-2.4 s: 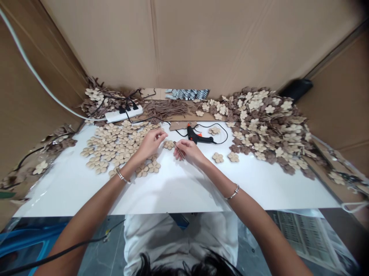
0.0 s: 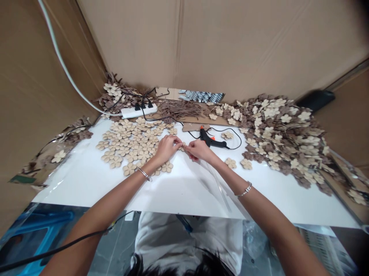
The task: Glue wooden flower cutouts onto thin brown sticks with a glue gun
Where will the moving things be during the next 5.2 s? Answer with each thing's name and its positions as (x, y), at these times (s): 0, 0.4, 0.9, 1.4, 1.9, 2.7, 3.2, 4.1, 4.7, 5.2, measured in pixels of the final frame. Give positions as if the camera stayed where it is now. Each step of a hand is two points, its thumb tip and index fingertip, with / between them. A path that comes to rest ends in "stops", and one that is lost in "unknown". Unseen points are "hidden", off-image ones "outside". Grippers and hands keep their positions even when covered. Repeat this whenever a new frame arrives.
thin brown folded stick: (188, 151) (186, 148) (185, 148) (185, 148) (185, 149) (188, 153) (192, 157) (173, 148) hidden hidden
beige wooden flower cutout: (182, 147) (182, 148) (182, 147) (182, 148) (182, 147) (183, 148) (188, 146) (168, 138) hidden hidden
left hand: (182, 144)/(181, 144) (182, 143)/(181, 144) (182, 143)/(181, 144) (182, 143)/(182, 144) (181, 143)/(181, 144) (183, 143)/(184, 144) (188, 144)/(187, 143) (171, 139)/(166, 143) (141, 108)/(141, 114) (169, 147)/(166, 146)
right hand: (185, 148)/(189, 154) (190, 152)/(183, 146) (191, 151)/(183, 145) (190, 151)/(184, 145) (190, 152)/(182, 146) (192, 151)/(185, 146) (192, 147)/(191, 150) (190, 149)/(192, 152) (204, 140)/(202, 147) (216, 148)/(212, 136)

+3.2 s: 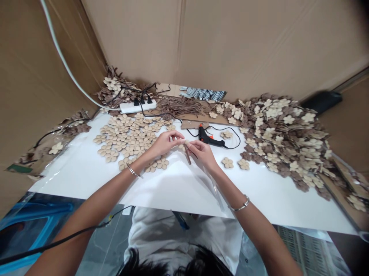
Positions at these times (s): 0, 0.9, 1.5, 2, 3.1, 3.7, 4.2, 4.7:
thin brown folded stick: (187, 155) (170, 144) hidden hidden hidden hidden hidden hidden
beige wooden flower cutout: (184, 143) (164, 135) hidden hidden hidden hidden hidden hidden
left hand: (184, 141)/(183, 140) (168, 136)/(162, 140) (138, 104)/(139, 109) (166, 144)/(162, 142) (182, 155)/(187, 146) stops
right hand: (187, 144)/(187, 147) (186, 147)/(188, 150) (200, 138)/(199, 145) (213, 146)/(210, 134) (199, 147)/(199, 145) (199, 147)/(200, 148) (201, 148)/(201, 148) (201, 148)/(202, 149)

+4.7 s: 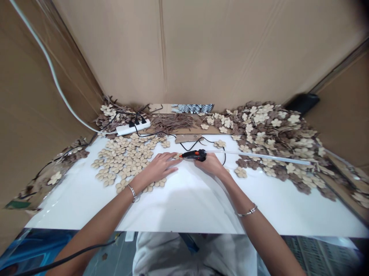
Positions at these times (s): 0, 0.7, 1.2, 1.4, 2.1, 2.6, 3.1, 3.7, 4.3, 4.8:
black hot glue gun: (196, 155) (203, 141) (199, 150) (199, 150) (203, 151) stops
thin brown folded stick: hidden hidden hidden hidden (185, 112) (188, 146) (187, 157) (186, 165) (190, 167) (187, 172)
left hand: (177, 169)/(182, 161) (177, 169)/(182, 162) (168, 125)/(170, 124) (169, 124)/(169, 123) (183, 114)/(182, 115) (182, 143)/(182, 141) (184, 157)/(186, 155) (184, 155)/(183, 157) (184, 155)/(183, 159) (184, 156)/(182, 161)
right hand: (197, 161)/(197, 162) (203, 144)/(204, 144) (207, 154)/(204, 148) (209, 150)/(206, 141) (210, 144)/(206, 139) (195, 153)/(191, 154) (191, 157)/(189, 159) (189, 158)/(188, 158) (187, 160)/(187, 161) (186, 160)/(182, 163)

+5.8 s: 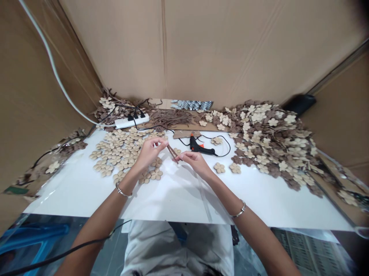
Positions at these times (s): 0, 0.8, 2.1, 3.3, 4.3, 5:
thin brown folded stick: (172, 153) (176, 158) (180, 164) (181, 159) stops
left hand: (169, 142)/(168, 146) (172, 145)/(170, 150) (177, 149)/(177, 155) (176, 158)/(178, 152) (177, 152)/(177, 153) (176, 153)/(176, 152)

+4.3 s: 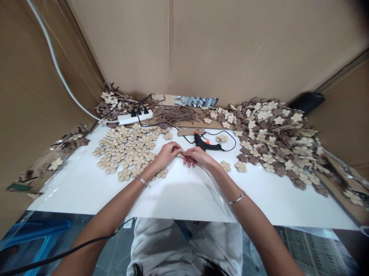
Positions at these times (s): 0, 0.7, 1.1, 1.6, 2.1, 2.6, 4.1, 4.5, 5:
beige wooden flower cutout: (180, 154) (179, 154) (179, 154) (180, 154) (180, 153) (184, 148) (178, 145) (169, 136) (123, 91)
thin brown folded stick: (186, 157) (183, 156) (184, 157) (184, 157) (186, 159) (187, 160) (179, 158) (174, 150) hidden
left hand: (182, 150)/(182, 150) (182, 150)/(181, 149) (182, 150)/(181, 148) (182, 150)/(181, 149) (182, 149)/(181, 147) (184, 148)/(182, 147) (179, 146)/(175, 149) (170, 139)/(166, 143) (126, 94)/(125, 98)
right hand: (184, 154)/(185, 159) (183, 154)/(186, 159) (186, 158)/(181, 153) (186, 160)/(181, 153) (188, 152)/(186, 149) (187, 149)/(186, 151) (182, 154)/(176, 158) (182, 156)/(178, 162) (180, 157)/(178, 162)

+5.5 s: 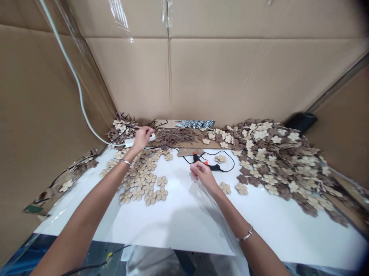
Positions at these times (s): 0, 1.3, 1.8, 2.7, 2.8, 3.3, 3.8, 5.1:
black hot glue gun: (201, 162) (201, 162) (202, 166) (199, 169) (199, 169) (203, 164) (203, 156) (204, 165)
left hand: (152, 130)/(152, 132) (178, 180)/(184, 175) (181, 185)/(186, 175) (180, 184)/(186, 175) (180, 184)/(186, 175) (180, 184)/(186, 176) (180, 184)/(186, 176) (183, 141)/(183, 144)
right hand: (191, 165)/(193, 172) (207, 166)/(205, 159) (199, 172)/(199, 171) (200, 175)/(201, 175) (200, 175)/(201, 175) (202, 170)/(205, 171) (203, 159)/(204, 160) (214, 160)/(209, 157)

